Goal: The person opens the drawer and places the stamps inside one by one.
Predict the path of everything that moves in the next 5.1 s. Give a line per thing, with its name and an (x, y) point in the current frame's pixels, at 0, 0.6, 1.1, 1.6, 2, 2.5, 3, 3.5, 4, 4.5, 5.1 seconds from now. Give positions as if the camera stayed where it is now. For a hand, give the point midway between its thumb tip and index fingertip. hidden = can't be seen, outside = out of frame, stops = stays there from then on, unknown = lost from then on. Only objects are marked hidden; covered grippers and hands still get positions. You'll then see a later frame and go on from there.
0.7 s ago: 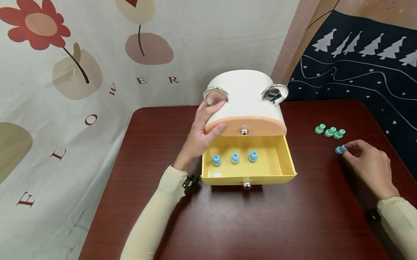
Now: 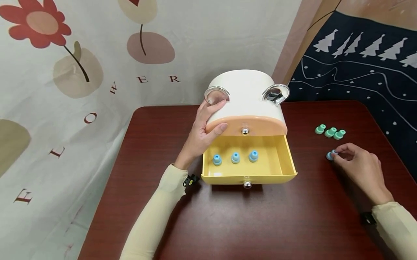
blue stamp: (331, 155) (318, 155) (310, 152) (296, 146) (283, 146) (271, 148) (266, 152) (261, 153) stops
right hand: (330, 154) (316, 155) (310, 152) (296, 148) (283, 149) (272, 150) (266, 154) (264, 155) (269, 150) (273, 163) (252, 188)

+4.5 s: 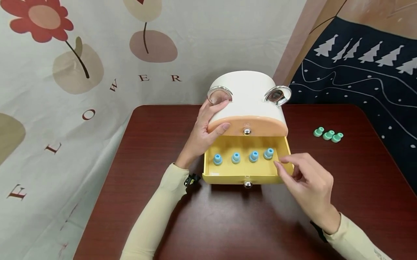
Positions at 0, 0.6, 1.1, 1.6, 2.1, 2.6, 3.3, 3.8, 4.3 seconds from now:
yellow drawer: (248, 163) (248, 163) (249, 162) (247, 154) (246, 147) (247, 144) stops
right hand: (275, 163) (253, 187) (245, 187) (241, 172) (240, 157) (240, 151) (239, 148) (237, 155) (235, 158)

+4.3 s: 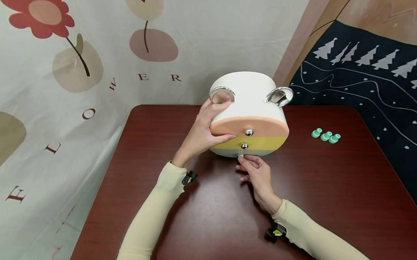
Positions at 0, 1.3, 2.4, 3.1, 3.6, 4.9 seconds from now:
pale green drawer: (240, 153) (243, 157) (246, 168) stops
right hand: (236, 158) (237, 166) (240, 184) (250, 186) (283, 172) (307, 129)

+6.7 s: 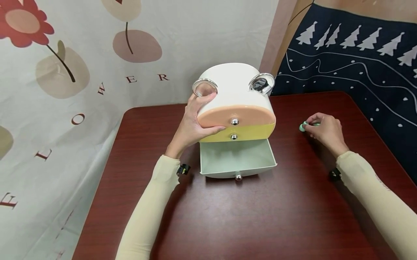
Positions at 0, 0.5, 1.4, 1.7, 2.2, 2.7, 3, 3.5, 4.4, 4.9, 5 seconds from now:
green stamp: (303, 127) (297, 129) (254, 147) (237, 152) (228, 154) stops
right hand: (300, 125) (296, 127) (253, 147) (237, 154) (226, 156) (224, 155) (226, 154) (241, 146) (293, 126) (305, 122) (308, 121)

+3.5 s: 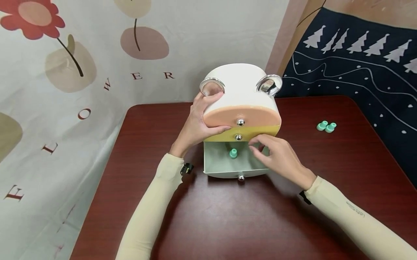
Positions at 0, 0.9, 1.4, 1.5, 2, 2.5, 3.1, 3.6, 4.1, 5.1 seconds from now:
green stamp: (322, 126) (322, 126) (322, 126) (322, 126) (324, 124) (321, 127) (315, 131) (311, 133) (296, 136) (256, 149)
right hand: (246, 147) (298, 129) (310, 125) (312, 124) (319, 123) (319, 123) (313, 129) (309, 130) (295, 134) (253, 149)

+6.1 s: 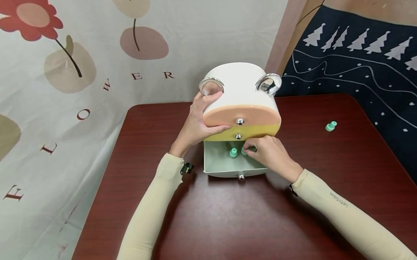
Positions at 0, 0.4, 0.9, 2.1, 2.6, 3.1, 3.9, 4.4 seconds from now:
right hand: (239, 152) (240, 150) (248, 145) (300, 124) (314, 124) (322, 125) (329, 124) (327, 124)

